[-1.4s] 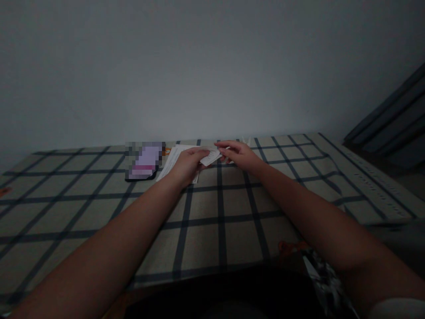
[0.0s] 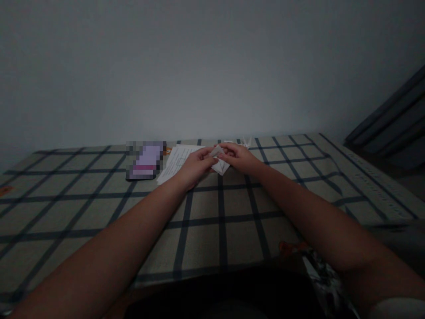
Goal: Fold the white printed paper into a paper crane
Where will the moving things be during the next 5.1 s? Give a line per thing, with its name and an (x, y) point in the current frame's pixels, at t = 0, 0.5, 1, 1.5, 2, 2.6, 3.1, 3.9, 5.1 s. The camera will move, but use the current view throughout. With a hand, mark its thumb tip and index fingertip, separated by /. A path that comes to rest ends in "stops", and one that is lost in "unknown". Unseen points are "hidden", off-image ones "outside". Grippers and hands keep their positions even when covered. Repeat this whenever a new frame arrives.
folded white printed paper: (218, 159) (219, 161) (218, 162) (216, 160) (214, 154) (213, 152) (212, 151) (213, 151) (216, 157)
left hand: (220, 161)/(222, 152) (222, 163)/(222, 152) (218, 161)/(217, 149) (218, 158)/(215, 146) (217, 156)/(209, 137) (216, 156)/(209, 140) (216, 156)/(209, 140) (216, 155)/(209, 140) (220, 160)/(217, 145)
right hand: (218, 157)/(214, 150) (219, 158)/(214, 149) (220, 158)/(215, 146) (219, 154)/(216, 145) (217, 157)/(220, 163) (216, 159)/(219, 164) (216, 160)/(219, 166) (217, 163)/(220, 170) (218, 154)/(217, 153)

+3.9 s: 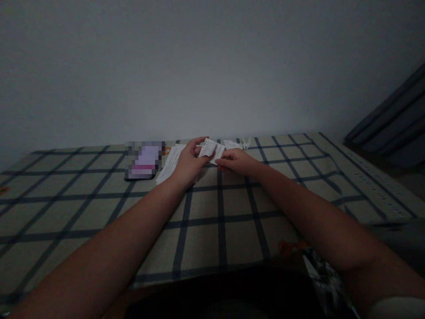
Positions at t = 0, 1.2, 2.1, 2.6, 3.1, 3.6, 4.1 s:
folded white printed paper: (212, 151) (215, 156) (217, 162) stops
left hand: (215, 155)/(208, 139) (219, 159)/(216, 144) (217, 158)/(214, 147) (216, 153)/(215, 155) stops
right hand: (216, 163)/(220, 169) (218, 153)/(217, 152) (217, 157)/(216, 155) (216, 156)/(217, 159) stops

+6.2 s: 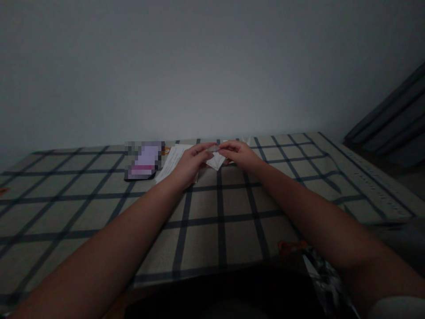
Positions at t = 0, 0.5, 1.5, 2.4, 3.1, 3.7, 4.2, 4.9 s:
left hand: (213, 153)/(216, 146) (216, 156)/(214, 143) (217, 154)/(214, 157) (210, 146)/(209, 147) (209, 148)/(205, 151) (212, 152)/(211, 156) (215, 155)/(216, 159) (207, 144)/(215, 146)
right hand: (218, 153)/(215, 151) (220, 149)/(216, 147) (217, 154)/(222, 159) (218, 155)/(220, 158) (217, 155)/(218, 158) (217, 157)/(215, 153) (216, 162)/(213, 155) (220, 149)/(223, 149)

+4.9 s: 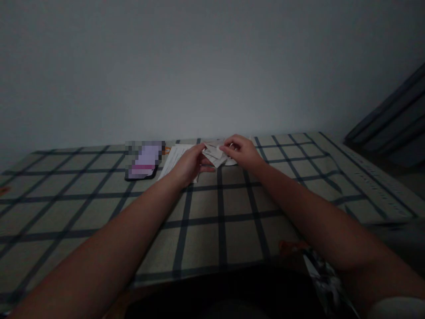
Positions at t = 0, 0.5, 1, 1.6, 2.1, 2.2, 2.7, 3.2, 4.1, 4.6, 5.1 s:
folded white printed paper: (214, 155) (212, 160) (218, 154) (222, 151) (221, 150) (221, 150) (221, 153) (221, 158) (217, 153) (218, 154) (218, 156)
left hand: (207, 144)/(216, 145) (208, 142)/(217, 141) (204, 141)/(210, 137) (213, 149)/(217, 146) (211, 145)/(214, 151) (211, 146)/(214, 151) (216, 150)/(219, 153) (219, 153)/(219, 154) (216, 151)/(215, 153) stops
right hand: (220, 149)/(223, 149) (217, 159)/(213, 156) (221, 146)/(219, 149) (223, 143)/(224, 148) (219, 147)/(221, 149) (219, 147)/(222, 150) (220, 148)/(225, 153) (220, 149)/(226, 153) (220, 149)/(222, 151) stops

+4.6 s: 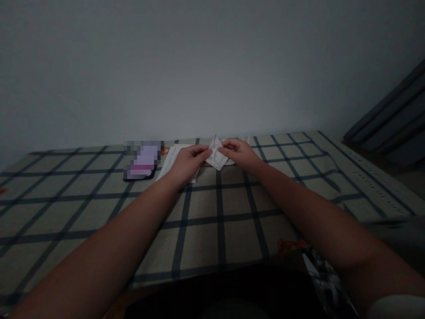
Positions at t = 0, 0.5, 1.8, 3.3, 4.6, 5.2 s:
folded white printed paper: (216, 154) (216, 156) (216, 162) (214, 170) (218, 160) (216, 157)
left hand: (214, 152)/(215, 152) (215, 153)/(213, 153) (214, 154)/(215, 158) (217, 157)/(215, 162) (216, 154)/(216, 153) (215, 152)/(213, 151)

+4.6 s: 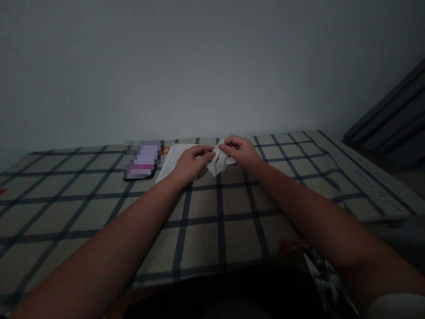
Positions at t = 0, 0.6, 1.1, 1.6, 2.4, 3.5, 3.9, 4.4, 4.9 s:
left hand: (216, 153)/(217, 153) (215, 151)/(214, 151) (214, 152)/(214, 147) (214, 154)/(214, 143) (216, 156)/(214, 143) (221, 158)/(219, 144) (220, 159)/(217, 143) (221, 160)/(220, 144) (222, 163)/(218, 142)
right hand: (219, 147)/(222, 150) (216, 152)/(216, 152) (217, 153)/(216, 150) (217, 152)/(217, 150) (218, 155)/(220, 155) (219, 148)/(223, 150) stops

